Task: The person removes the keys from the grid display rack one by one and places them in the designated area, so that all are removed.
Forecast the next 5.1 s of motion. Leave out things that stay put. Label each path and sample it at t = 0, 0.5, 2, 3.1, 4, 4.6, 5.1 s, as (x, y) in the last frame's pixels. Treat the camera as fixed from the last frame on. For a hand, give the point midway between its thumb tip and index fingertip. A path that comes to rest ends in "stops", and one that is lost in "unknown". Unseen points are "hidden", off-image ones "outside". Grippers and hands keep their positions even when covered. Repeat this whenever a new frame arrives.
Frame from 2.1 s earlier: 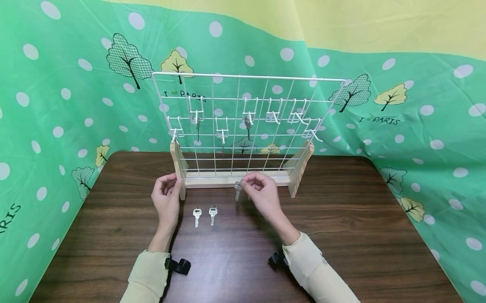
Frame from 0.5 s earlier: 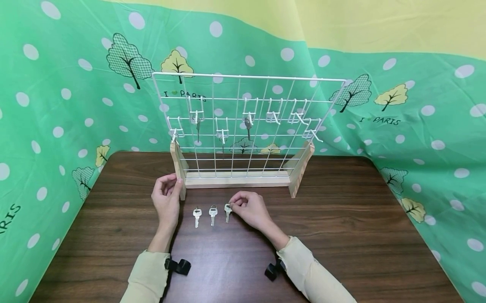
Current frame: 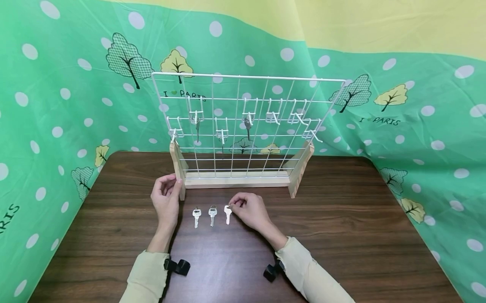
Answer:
right hand: (238, 207) (237, 208) (242, 187) (261, 145) (260, 123) (254, 121) (256, 125)

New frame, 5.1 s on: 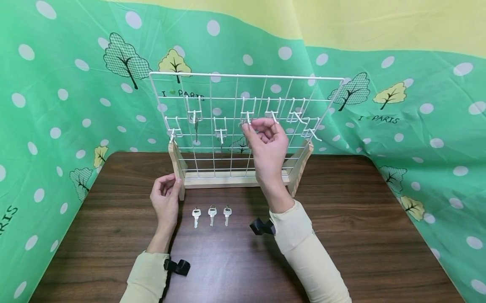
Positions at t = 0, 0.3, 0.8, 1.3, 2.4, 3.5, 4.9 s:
silver key: (245, 128) (244, 129) (245, 131) (247, 142) (247, 170) (246, 196) (240, 209)
right hand: (255, 124) (256, 126) (258, 128) (260, 135) (260, 163) (255, 189) (249, 204)

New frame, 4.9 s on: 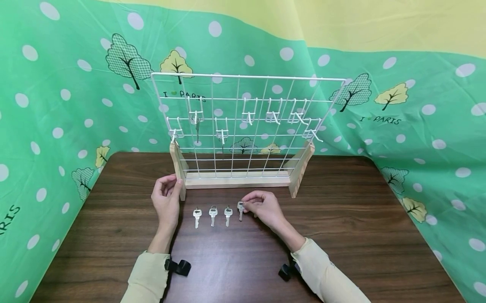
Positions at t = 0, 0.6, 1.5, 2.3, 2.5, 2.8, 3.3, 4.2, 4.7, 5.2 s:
right hand: (250, 204) (248, 209) (245, 212) (246, 217) (246, 215) (246, 215) (245, 216) (242, 200) (242, 179) (240, 164)

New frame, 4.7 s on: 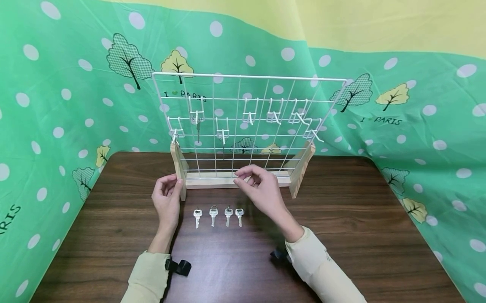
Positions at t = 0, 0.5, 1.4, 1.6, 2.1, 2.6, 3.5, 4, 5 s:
silver key: (223, 140) (223, 140) (223, 140) (223, 140) (222, 142) (222, 149) (221, 153) (229, 157) (249, 176)
right hand: (243, 179) (240, 164) (232, 143) (230, 143) (229, 144) (230, 145) (232, 148) (240, 154) (259, 169)

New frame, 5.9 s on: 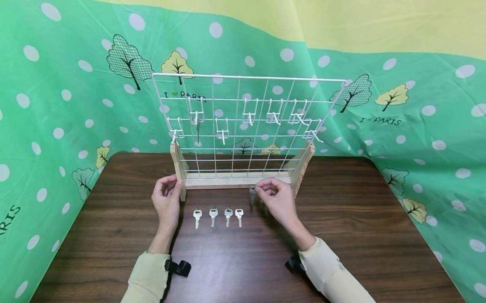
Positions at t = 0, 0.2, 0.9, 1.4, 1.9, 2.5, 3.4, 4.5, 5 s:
silver key: (252, 195) (253, 199) (250, 210) (249, 213) stops
right hand: (264, 189) (263, 193) (260, 204) (260, 208) (262, 210) (260, 213) (260, 201) (237, 168) (224, 144)

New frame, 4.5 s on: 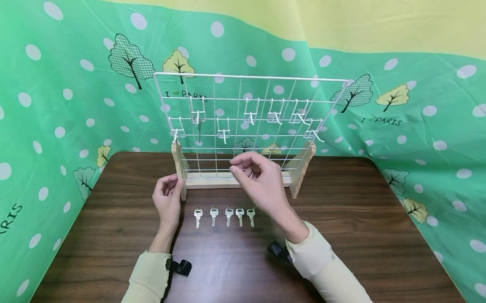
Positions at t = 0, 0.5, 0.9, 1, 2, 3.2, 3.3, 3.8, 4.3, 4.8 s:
silver key: (199, 126) (199, 126) (199, 126) (199, 126) (196, 128) (194, 131) (194, 131) (200, 139) (217, 155) (229, 166)
right hand: (238, 167) (225, 143) (212, 129) (211, 125) (202, 123) (206, 126) (206, 126) (214, 135) (230, 150) (238, 157)

